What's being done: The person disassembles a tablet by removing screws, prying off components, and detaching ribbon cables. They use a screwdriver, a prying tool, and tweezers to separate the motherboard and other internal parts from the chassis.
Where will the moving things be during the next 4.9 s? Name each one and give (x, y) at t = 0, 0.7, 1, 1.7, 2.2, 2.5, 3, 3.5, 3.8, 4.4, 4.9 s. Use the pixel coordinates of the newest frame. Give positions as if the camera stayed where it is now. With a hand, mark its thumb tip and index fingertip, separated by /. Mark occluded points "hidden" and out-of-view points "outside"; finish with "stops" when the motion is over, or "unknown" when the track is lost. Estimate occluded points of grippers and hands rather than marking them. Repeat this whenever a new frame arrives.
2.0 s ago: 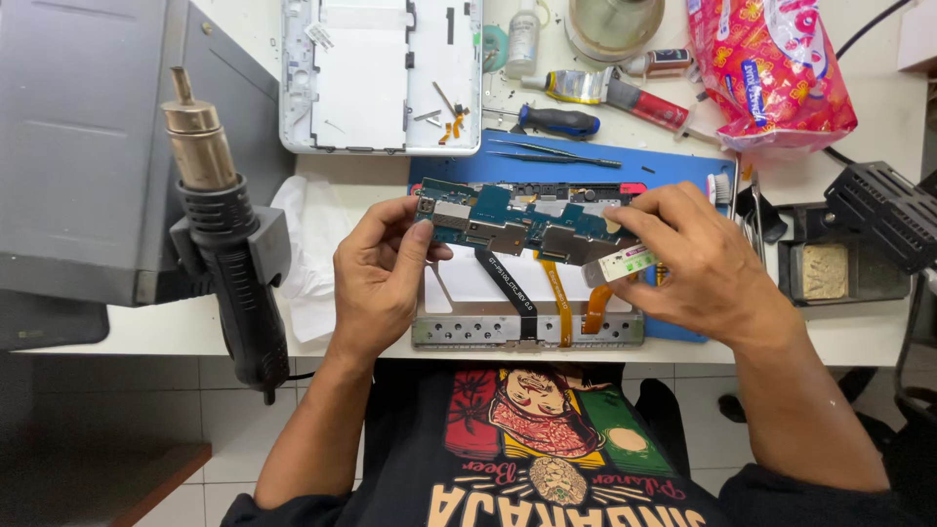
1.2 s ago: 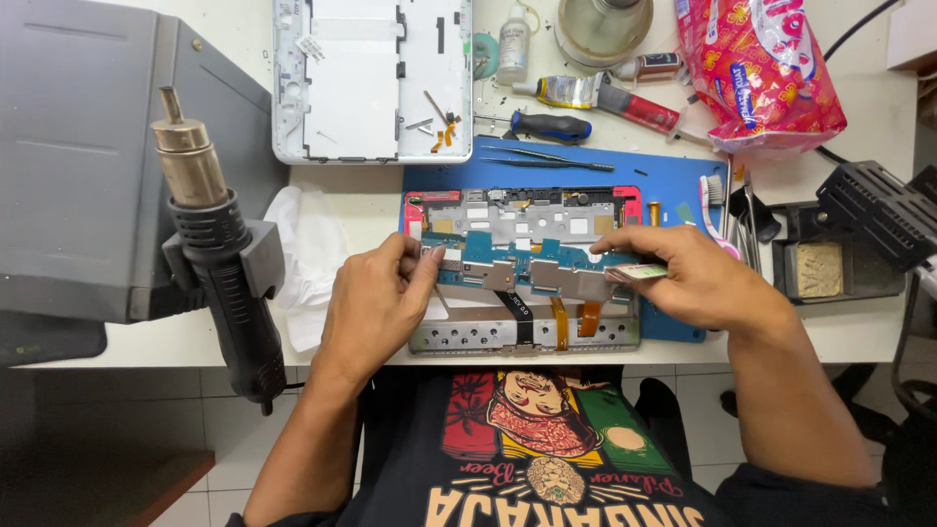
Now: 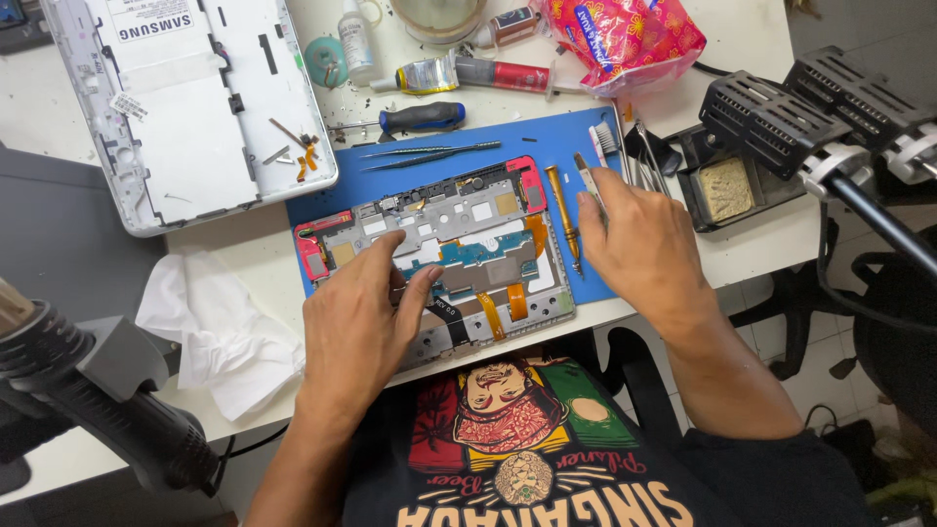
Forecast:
flat metal pry tool with label: (587, 179) (573, 193) stops
gold precision screwdriver: (564, 215) (564, 215) (537, 196) (481, 147) (375, 167) (379, 158) (371, 157) (326, 200) (341, 191) (341, 192) (349, 182)
left hand: (438, 269)/(402, 238) (471, 279)/(450, 245) (469, 280)/(448, 246) (432, 266)/(415, 245) (421, 263)/(395, 236) (415, 259)/(390, 231) (415, 259)/(390, 231) (394, 248)/(388, 229) (388, 238)/(379, 235) (383, 220)/(382, 207) (377, 220)/(382, 200)
right hand: (586, 200)/(593, 182) (551, 220)/(565, 210) (553, 222)/(563, 219) (494, 175)/(512, 84) (411, 187)/(409, 110) (416, 175)/(417, 96) (412, 172)/(412, 100) (372, 197)/(345, 178) (387, 178)/(355, 159) (379, 183)/(343, 158) (376, 190)/(338, 140)

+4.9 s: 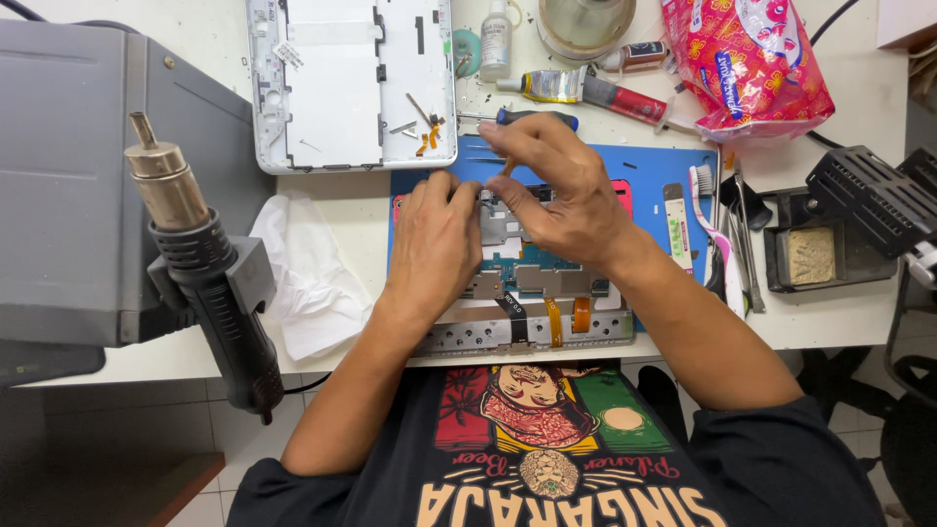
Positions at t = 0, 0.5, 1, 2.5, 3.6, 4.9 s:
gold precision screwdriver: (508, 164) (500, 156) (508, 151) (540, 141) (513, 154) (494, 169)
left hand: (470, 206)/(478, 189) (470, 208)/(476, 191) (473, 208)/(477, 191) (488, 196)/(487, 195) (453, 211)/(469, 188) (483, 226)/(472, 207)
right hand: (492, 178)/(481, 126) (491, 171)/(480, 124) (492, 171)/(488, 111) (536, 141)/(561, 78) (505, 164)/(514, 115) (488, 169)/(477, 140)

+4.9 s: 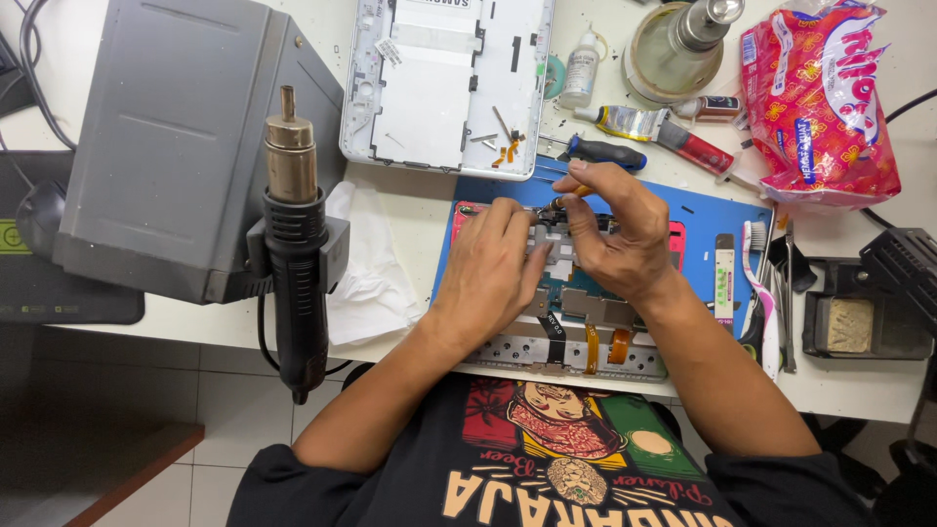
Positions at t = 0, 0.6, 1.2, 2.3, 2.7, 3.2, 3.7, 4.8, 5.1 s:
gold precision screwdriver: (574, 195) (567, 195) (575, 194) (568, 192) (567, 190) (568, 188) (571, 187) (615, 163) (619, 167)
left hand: (544, 246)/(535, 226) (513, 224)/(527, 215) (508, 220)/(530, 206) (521, 221)/(534, 198) (530, 224)/(539, 205) (532, 224)/(540, 208) (529, 222)/(538, 208) (538, 217)/(540, 205) (553, 218)/(551, 221)
right hand: (566, 193)/(566, 165) (559, 203)/(558, 169) (566, 201)/(570, 162) (562, 202)/(563, 161) (563, 199)/(567, 155) (554, 205)/(562, 159) (555, 202)/(567, 153) (611, 168)/(649, 106) (612, 170)/(657, 102)

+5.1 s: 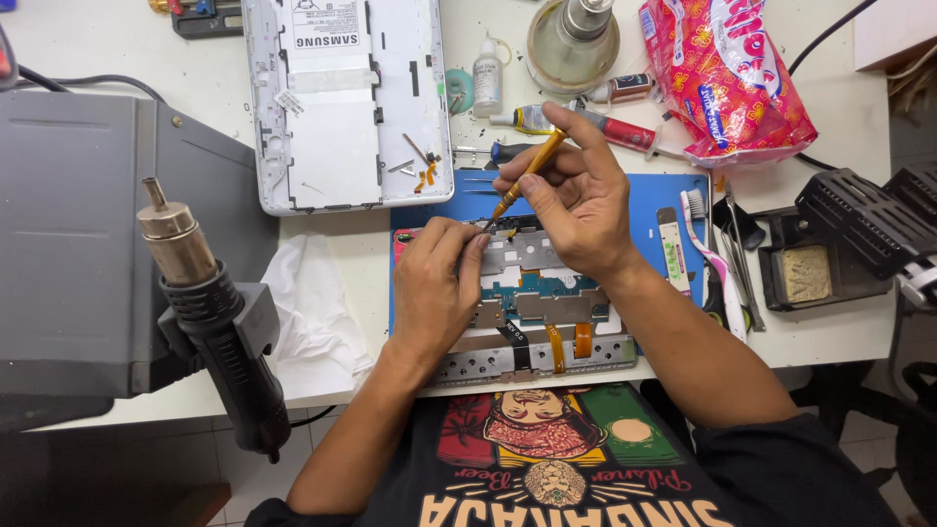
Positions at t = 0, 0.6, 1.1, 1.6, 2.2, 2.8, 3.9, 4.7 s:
gold precision screwdriver: (529, 174) (539, 175) (528, 176) (529, 172) (535, 166) (534, 171) (557, 166) (561, 166)
small green circuit board piece: (482, 227) (485, 228) hidden hidden hidden hidden (446, 208) (401, 171)
left hand: (483, 234)/(484, 235) (473, 227)/(477, 213) (476, 237)/(482, 225) (479, 241)/(478, 229) (484, 238)/(485, 222) (483, 237)/(480, 222) (444, 224)/(442, 210) (411, 211)/(408, 202)
right hand: (524, 178)/(547, 106) (535, 180)/(561, 113) (522, 182)/(536, 121) (520, 178)/(536, 119) (528, 158)/(548, 114) (531, 162)/(548, 118) (555, 162)/(583, 107) (561, 161)/(593, 106)

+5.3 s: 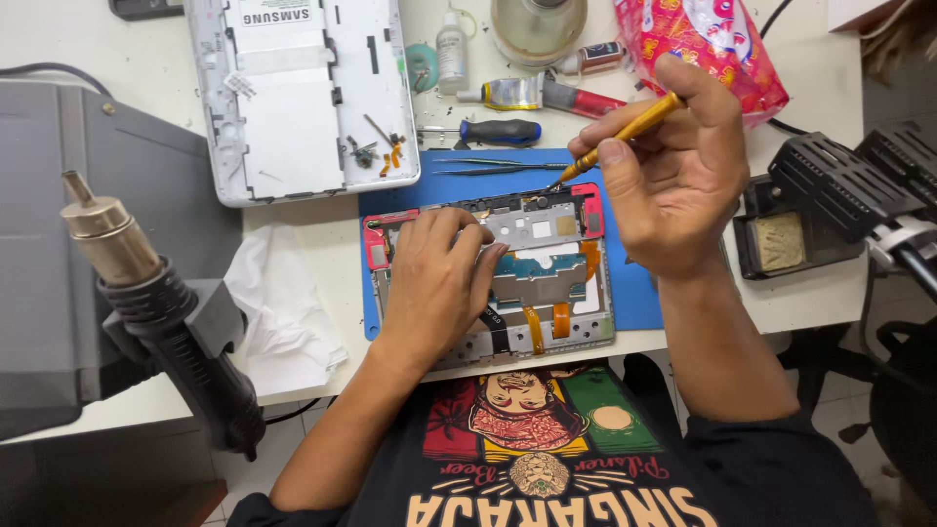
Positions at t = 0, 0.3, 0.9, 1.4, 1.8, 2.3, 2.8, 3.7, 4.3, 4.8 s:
gold precision screwdriver: (622, 136) (607, 156) (600, 154) (599, 156) (601, 156) (622, 152) (589, 172) (498, 196) (450, 207) (458, 208)
tiny black camera module: hidden hidden hidden hidden hidden (539, 196) (493, 178) (392, 137) stops
left hand: (502, 243)/(480, 248) (535, 253)/(519, 234) (531, 211)/(525, 214) (503, 211)/(507, 215) (528, 205)/(510, 212) (535, 198)/(523, 200) (431, 201)/(425, 209) (367, 237)/(364, 204) (383, 248)/(359, 236) (381, 250)/(361, 235)
right hand: (609, 139)/(659, 66) (593, 162)/(625, 100) (591, 158)/(621, 102) (584, 160)/(616, 107) (590, 158)/(621, 104) (615, 147)/(668, 93) (579, 172)/(623, 129) (495, 199)/(516, 144) (448, 213)/(452, 155) (454, 214)/(462, 154)

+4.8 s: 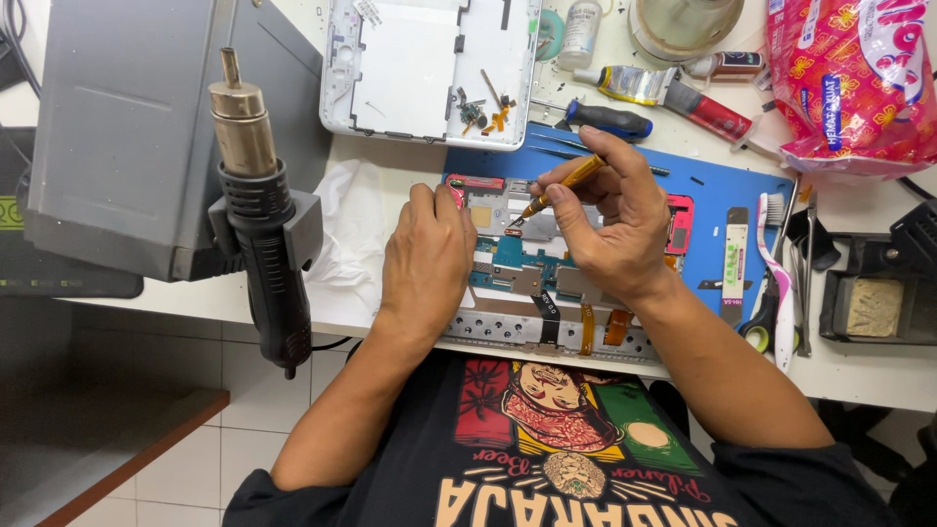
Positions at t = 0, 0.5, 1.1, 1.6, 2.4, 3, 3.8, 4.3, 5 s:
left hand: (460, 211)/(443, 192) (458, 217)/(436, 171) (458, 224)/(424, 158) (458, 223)/(434, 173) (461, 217)/(450, 179) (461, 216)/(452, 178) (462, 217)/(449, 179) (464, 217)/(451, 177) (454, 195)/(459, 192)
right hand: (553, 191)/(585, 132) (554, 192)/(585, 130) (548, 173)/(574, 115) (547, 171)/(575, 113) (544, 174)/(567, 117) (545, 172)/(568, 116) (543, 172)/(566, 116) (545, 171)/(568, 113) (553, 166)/(579, 110)

